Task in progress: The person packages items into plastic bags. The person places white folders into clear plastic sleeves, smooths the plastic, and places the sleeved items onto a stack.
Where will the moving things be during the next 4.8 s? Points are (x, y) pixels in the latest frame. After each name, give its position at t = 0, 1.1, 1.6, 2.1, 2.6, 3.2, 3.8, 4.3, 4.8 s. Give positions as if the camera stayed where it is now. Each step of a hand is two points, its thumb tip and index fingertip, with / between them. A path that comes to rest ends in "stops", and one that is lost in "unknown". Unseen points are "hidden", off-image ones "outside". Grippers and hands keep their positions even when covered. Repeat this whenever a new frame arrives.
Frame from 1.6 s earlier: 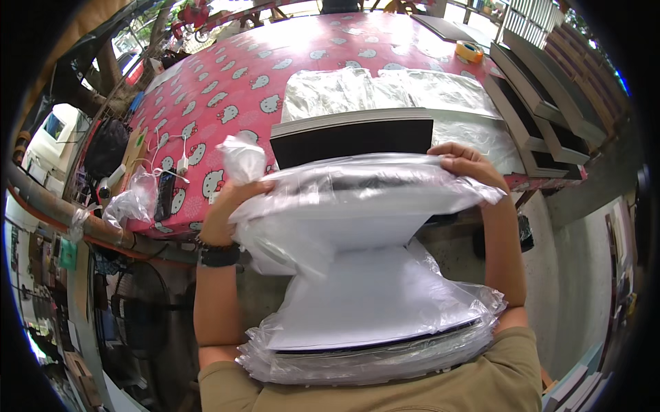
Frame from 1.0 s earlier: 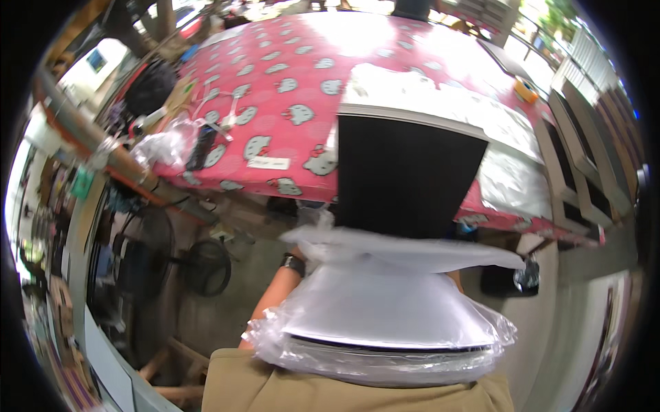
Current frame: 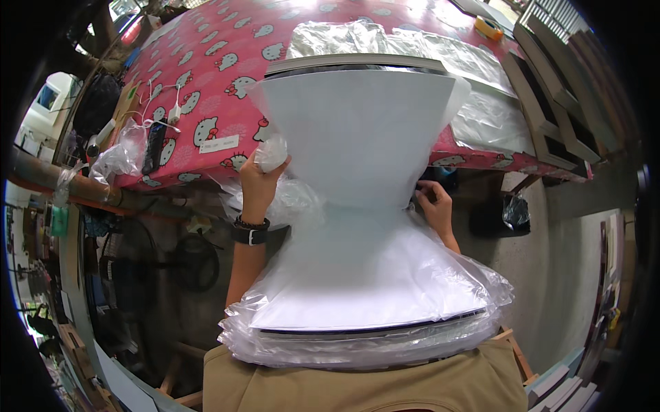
thick album with black and white pages: (359, 201) (359, 201) (360, 178) (361, 176) (356, 177) (358, 177) (303, 119) stops
bunch of clear plastic bags: (273, 180) (261, 205) (191, 202) (186, 191) (187, 194) (269, 178) (301, 155) (301, 158) (307, 158)
clear plastic sleeve: (359, 139) (364, 279) (358, 266) (356, 265) (354, 269) (352, 273) (334, 281) stops
left hand: (288, 159)/(279, 152) (253, 213)/(254, 207) (169, 191)/(149, 171) (162, 183)/(143, 165) (176, 195)/(169, 187) (284, 175)/(301, 162) (335, 147)/(338, 136) (339, 151)/(333, 146) (330, 150)/(327, 150)
right hand: (418, 192)/(422, 185) (421, 210)/(419, 203) (386, 222)/(382, 215) (387, 221)/(382, 214) (385, 220)/(381, 213) (377, 218)/(374, 210) (353, 148)/(359, 147) (350, 165)/(356, 164) (367, 157)/(375, 159)

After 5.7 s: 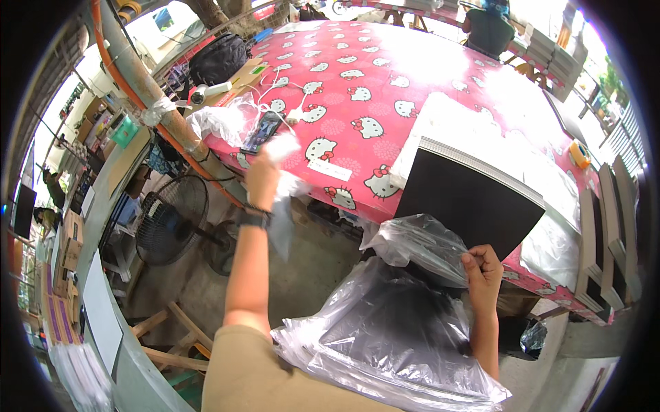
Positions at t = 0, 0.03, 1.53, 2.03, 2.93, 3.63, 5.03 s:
bunch of clear plastic bags: (280, 180) (295, 180) (395, 248) (373, 223) (357, 223) (385, 250) (344, 200)
clear plastic sleeve: (423, 247) (423, 248) (454, 268) (468, 263) (421, 285) (480, 291) (438, 287)
left hand: (280, 160)/(273, 141) (300, 167)/(301, 152) (426, 265)/(443, 259) (404, 227)/(404, 199) (366, 212)/(377, 229) (406, 278)/(414, 272) (365, 207)/(385, 206)
right hand: (465, 254)/(469, 259) (465, 254)/(468, 258) (492, 250)/(483, 256) (539, 268)/(531, 255) (475, 343)/(471, 341) (533, 294)/(524, 287) (527, 300)/(527, 285)

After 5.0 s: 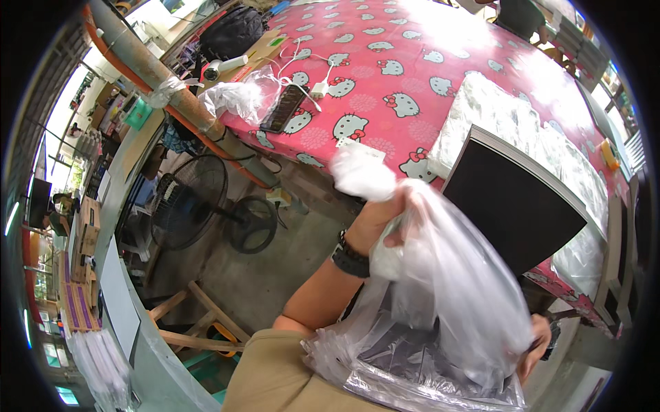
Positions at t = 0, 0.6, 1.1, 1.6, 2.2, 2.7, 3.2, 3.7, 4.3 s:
thick album with black and white pages: (500, 221) (482, 250) (491, 243) (496, 231) (456, 265) (449, 267) (460, 266) (560, 296) (560, 296)
bunch of clear plastic bags: (376, 196) (444, 213) (413, 233) (414, 225) (394, 234) (376, 229) (400, 223) (485, 234) (463, 233)
clear plastic sleeve: (469, 288) (519, 238) (512, 265) (485, 316) (451, 301) (494, 225) (430, 329) (465, 357) (465, 357)
left hand: (401, 206)/(423, 204) (446, 193)/(474, 158) (440, 224)/(464, 198) (441, 243)/(441, 237) (400, 252)/(399, 246) (386, 247)/(389, 237) (405, 206)/(436, 158) (508, 228)/(513, 226) (485, 244)/(480, 227)
right hand: (552, 307)/(554, 291) (576, 265)/(588, 239) (571, 299)/(583, 279) (569, 328)/(562, 321) (488, 289)/(488, 288) (556, 308)/(539, 279) (475, 301)/(474, 293) (516, 247)/(513, 244) (497, 256)/(503, 251)

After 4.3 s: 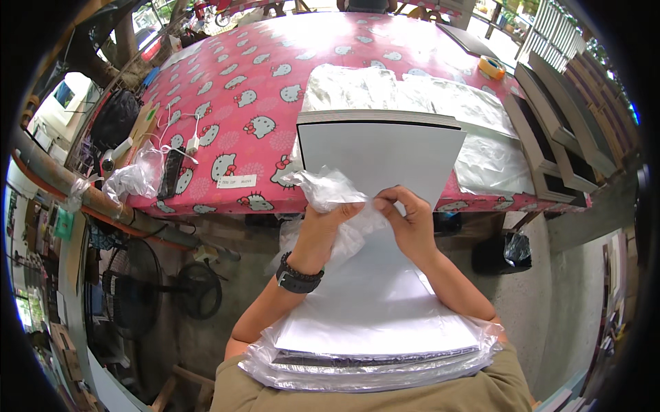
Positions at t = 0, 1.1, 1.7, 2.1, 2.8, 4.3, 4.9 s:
thick album with black and white pages: (376, 227) (376, 227) (376, 227) (376, 227) (376, 227) (363, 222) (385, 235)
bunch of clear plastic bags: (332, 204) (334, 217) (226, 230) (308, 238) (209, 192) (299, 238) (273, 246)
clear plastic sleeve: hidden (379, 210) (502, 194) (423, 261) (362, 261) (374, 308) (403, 280)
left hand: (355, 203)/(349, 191) (348, 213)/(352, 222) (175, 201)/(168, 192) (345, 289)/(360, 273) (305, 247)/(318, 238) (338, 249)/(339, 237) (312, 255)/(318, 240)
right hand: (378, 207)/(380, 200) (381, 200)/(386, 202) (545, 155)/(532, 151) (387, 223)/(381, 219) (456, 293)/(421, 276) (419, 237)/(420, 236) (467, 266)/(443, 253)

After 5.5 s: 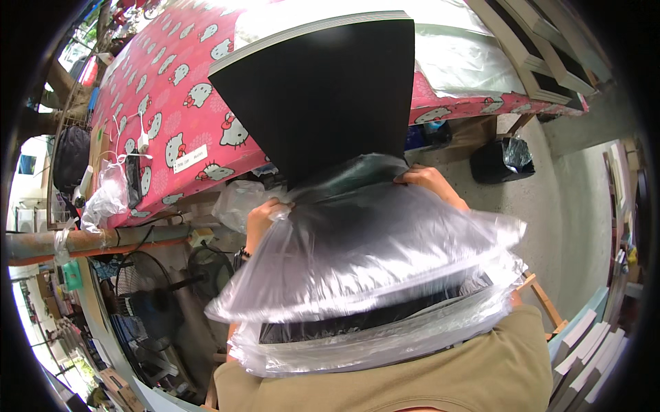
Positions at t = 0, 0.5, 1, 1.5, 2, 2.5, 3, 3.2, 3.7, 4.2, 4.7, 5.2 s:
thick album with black and white pages: (340, 160) (333, 167) (339, 158) (339, 160) (337, 161) (337, 159) (337, 160) (338, 157) (328, 157) (269, 127) stops
bunch of clear plastic bags: (250, 204) (241, 208) (176, 226) (179, 230) (196, 234) (176, 222) (176, 220) (181, 221) (197, 212) (312, 145) (293, 141) (283, 146)
clear plastic sleeve: (366, 247) (353, 252) (364, 247) (365, 248) (364, 251) (366, 250) (366, 249) (366, 248) (360, 246) (345, 267) stops
left hand: (287, 214)/(289, 210) (230, 211)/(227, 202) (150, 220)/(128, 206) (153, 218)/(131, 204) (160, 219)/(136, 212) (148, 203)/(129, 188) (148, 202)/(127, 189) (147, 201)/(129, 188) (212, 208)/(208, 182) (327, 128)/(338, 109) (312, 126)/(314, 114) (304, 136)/(317, 136)
right hand: (408, 190)/(399, 181) (447, 176)/(423, 152) (391, 191)/(381, 188) (390, 189)/(381, 188) (388, 190)/(380, 186) (389, 189)/(380, 186) (388, 190)/(380, 186) (388, 190)/(380, 186) (391, 178)/(384, 172) (355, 113)/(352, 107) (345, 109)/(351, 118) (390, 77)/(369, 92)

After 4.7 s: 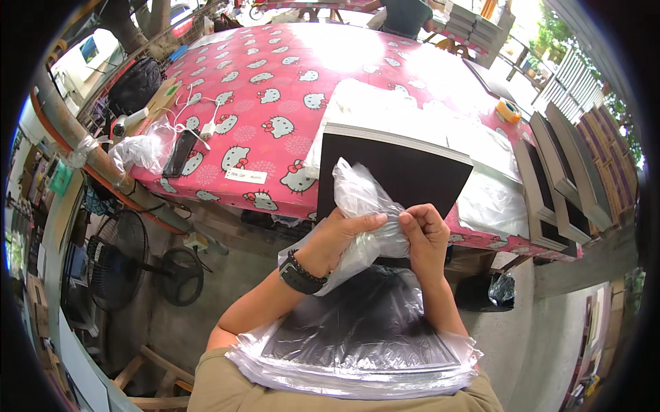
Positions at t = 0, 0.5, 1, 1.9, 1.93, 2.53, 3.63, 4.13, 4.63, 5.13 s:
thick album with black and white pages: (402, 201) (402, 201) (402, 201) (402, 201) (402, 201) (402, 201) (372, 233) (370, 240) (370, 247) (370, 247)
bunch of clear plastic bags: (361, 216) (361, 217) (256, 191) (249, 207) (255, 204) (300, 179) (284, 259) (295, 239) (232, 222) (194, 221)
clear plastic sleeve: hidden (413, 203) (406, 228) (353, 286) (360, 287) (403, 201) (380, 221) (376, 273) (396, 235) (386, 279)
left hand: (382, 214)/(382, 204) (382, 219)/(385, 223) (298, 198)/(299, 172) (280, 257)/(301, 253) (278, 251)/(298, 245) (310, 184)/(312, 171) (284, 211)/(291, 209) (300, 252)/(303, 246) (205, 200)/(191, 183) (174, 191)/(168, 165)
right hand: (405, 212)/(405, 219) (444, 203)/(423, 206) (466, 223)/(467, 215) (455, 333)/(441, 328) (465, 312)/(455, 307) (489, 194)/(490, 170) (456, 233)/(451, 228) (431, 274)/(425, 265) (426, 279)/(425, 270) (409, 285)/(410, 279)

